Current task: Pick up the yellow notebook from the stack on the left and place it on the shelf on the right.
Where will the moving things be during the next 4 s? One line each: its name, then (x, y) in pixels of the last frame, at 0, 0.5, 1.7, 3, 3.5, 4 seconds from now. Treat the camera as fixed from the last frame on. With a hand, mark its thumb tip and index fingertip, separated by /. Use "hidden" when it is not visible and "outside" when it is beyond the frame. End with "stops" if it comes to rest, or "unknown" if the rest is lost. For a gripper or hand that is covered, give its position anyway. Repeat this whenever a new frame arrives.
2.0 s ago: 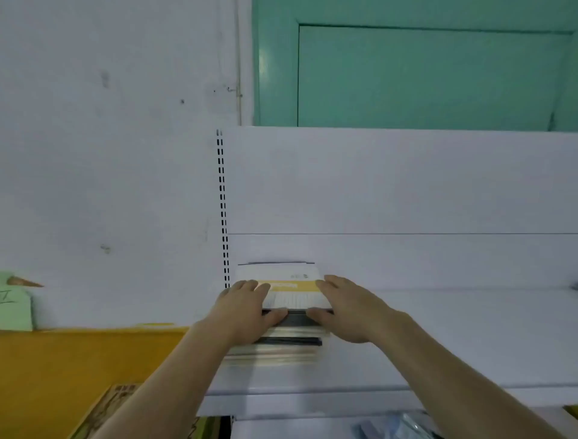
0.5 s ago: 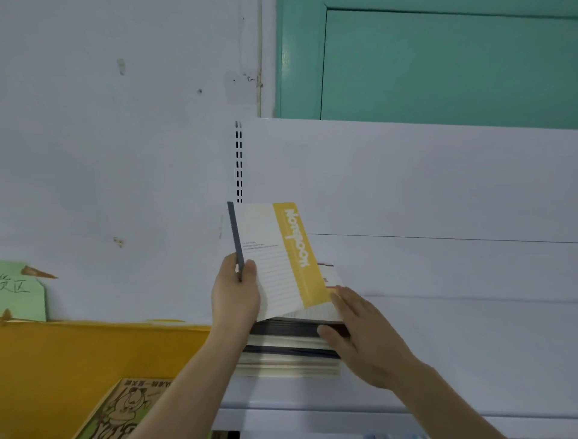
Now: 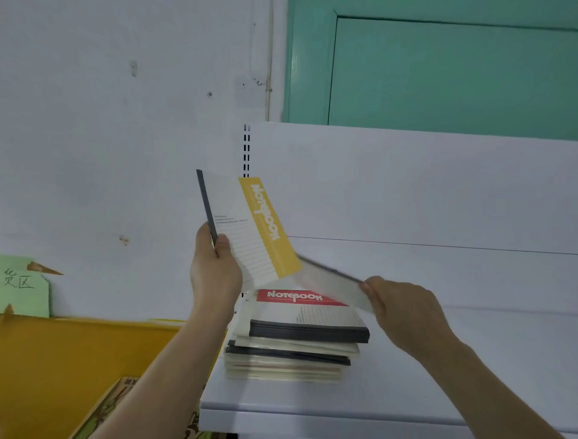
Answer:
yellow notebook: (248, 232) (277, 218) hidden hidden hidden hidden
yellow notebook: (332, 284) (311, 250) outside outside outside outside
left hand: (218, 233)/(218, 218) (288, 246)/(289, 233) outside/(558, 277) outside outside outside
right hand: (367, 281)/(371, 292) (298, 289)/(298, 267) outside outside outside outside

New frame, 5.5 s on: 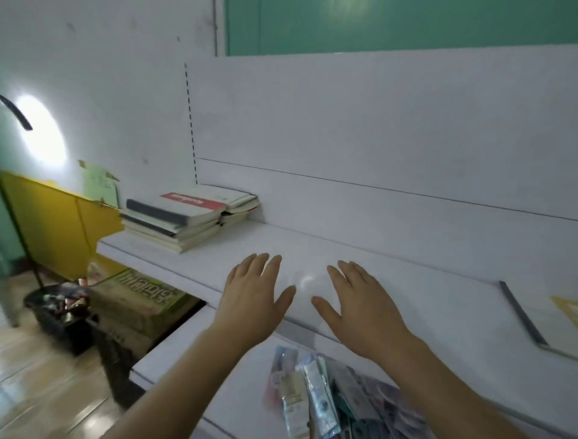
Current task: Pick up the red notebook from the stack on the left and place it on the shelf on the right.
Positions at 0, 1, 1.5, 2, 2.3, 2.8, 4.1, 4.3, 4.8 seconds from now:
red notebook: (176, 206) (176, 206) (153, 187) (158, 180) (145, 181) (133, 170) hidden hidden hidden
red notebook: hidden hidden (152, 199) (152, 199) (152, 199) (164, 172) (168, 176) (200, 187) (361, 257)
left hand: (294, 280)/(278, 248) (162, 208)/(164, 197) (138, 186)/(141, 170) (137, 179)/(149, 174) (117, 172)/(125, 169) (106, 166)/(111, 162) (160, 183)/(159, 160) (192, 198)/(192, 167) (332, 327)/(343, 225)
right hand: (315, 294)/(330, 259) (165, 207)/(185, 214) (157, 194)/(174, 208) (139, 204)/(157, 196) (166, 212)/(182, 195) (184, 180)/(195, 191) (158, 222)/(187, 183) (182, 236)/(222, 198) (339, 324)/(415, 274)

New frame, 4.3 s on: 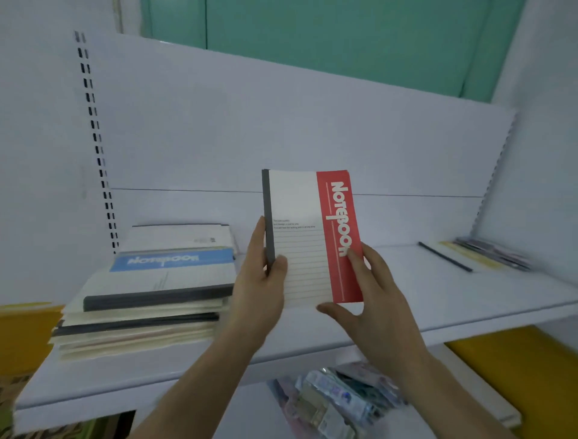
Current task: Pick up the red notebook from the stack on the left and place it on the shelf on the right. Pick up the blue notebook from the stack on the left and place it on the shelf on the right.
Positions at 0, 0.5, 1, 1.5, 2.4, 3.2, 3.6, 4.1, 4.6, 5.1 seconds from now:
red notebook: (312, 237) (493, 257) (472, 253) (432, 257) (423, 261) stops
blue notebook: (167, 275) (167, 275) (167, 275) (167, 275) (167, 275) (167, 275) (167, 275) (167, 275) (167, 275) (171, 253)
left hand: (282, 254)/(268, 213) (506, 314)/(468, 238) (482, 284)/(457, 244) (444, 276)/(419, 255) (434, 274)/(412, 270) (427, 263)/(403, 244) (384, 283)/(351, 262) (238, 314)/(198, 290) (181, 283)/(145, 276) (183, 266)/(146, 227)
right hand: (319, 306)/(347, 243) (506, 310)/(535, 257) (492, 286)/(498, 250) (455, 274)/(447, 253) (454, 269)/(454, 270) (446, 269)/(430, 247) (413, 292)/(385, 261) (285, 310)/(262, 272) (203, 282)/(224, 292) (200, 277)/(202, 284)

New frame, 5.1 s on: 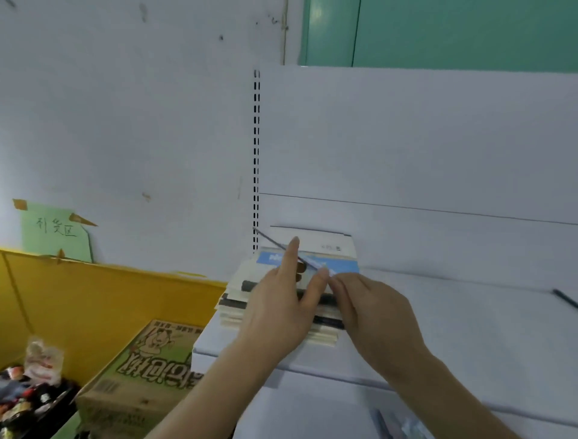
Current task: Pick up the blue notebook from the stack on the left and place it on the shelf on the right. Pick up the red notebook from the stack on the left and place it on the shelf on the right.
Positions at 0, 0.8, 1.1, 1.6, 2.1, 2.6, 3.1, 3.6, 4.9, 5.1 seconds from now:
blue notebook: (294, 253) (278, 256) (263, 246) (289, 218) hidden hidden hidden hidden hidden hidden
blue notebook: (307, 273) (307, 273) (367, 240) (332, 237) (410, 269) outside outside (575, 318) (542, 318) (546, 318)
left hand: (327, 269)/(295, 228) (240, 258)/(239, 236) (231, 247)/(230, 226) (315, 250)/(311, 227) (365, 267)/(358, 230) (574, 304)/(561, 256) outside outside/(550, 316) (570, 339)/(536, 327) (572, 325)/(536, 301)
right hand: (338, 283)/(335, 290) (347, 298)/(347, 302) (401, 244)/(407, 275) (322, 303)/(325, 275) (416, 347)/(467, 272) outside outside outside outside outside

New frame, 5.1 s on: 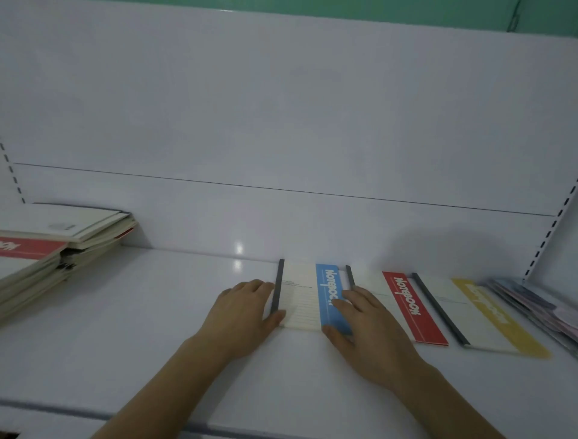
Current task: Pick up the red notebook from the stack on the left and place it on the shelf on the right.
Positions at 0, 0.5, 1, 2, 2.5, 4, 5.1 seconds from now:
red notebook: (25, 256) (25, 256) (25, 256) (32, 257) (11, 227) outside hidden
red notebook: hidden hidden hidden hidden outside outside (140, 391)
left hand: (285, 306)/(275, 280) (188, 303)/(175, 268) outside outside outside outside (142, 345)/(148, 273)
right hand: (325, 323)/(332, 296) (218, 341)/(236, 290) outside outside outside outside outside/(284, 421)

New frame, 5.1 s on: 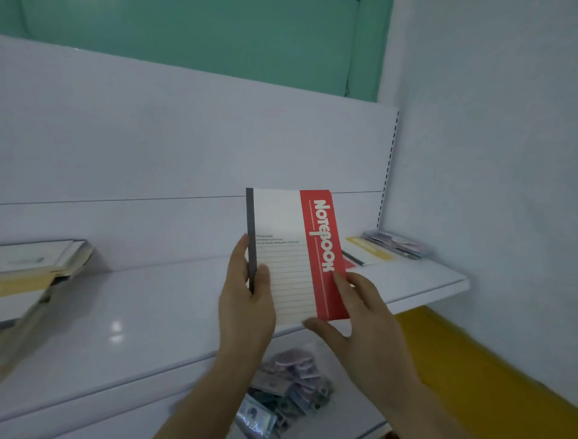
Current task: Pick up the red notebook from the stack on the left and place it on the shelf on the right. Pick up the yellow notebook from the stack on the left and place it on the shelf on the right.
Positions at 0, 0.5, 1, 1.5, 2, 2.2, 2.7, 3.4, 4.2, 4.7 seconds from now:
red notebook: (296, 255) (347, 250) (324, 252) (316, 261) (318, 259) stops
yellow notebook: (20, 297) (20, 297) (20, 297) (20, 297) (20, 297) (20, 297) (20, 297) (20, 297) (70, 308) (107, 283)
left hand: (261, 262)/(250, 231) (362, 279)/(339, 241) (334, 266)/(318, 258) (328, 270)/(311, 268) (327, 269)/(314, 268) (329, 261)/(313, 246) (268, 273)/(253, 263) outside outside outside
right hand: (307, 319)/(333, 265) (370, 282)/(377, 261) (346, 261)/(347, 252) (343, 265)/(338, 260) (346, 262)/(338, 255) (344, 258)/(336, 245) (301, 274)/(283, 252) (11, 355)/(28, 304) outside outside

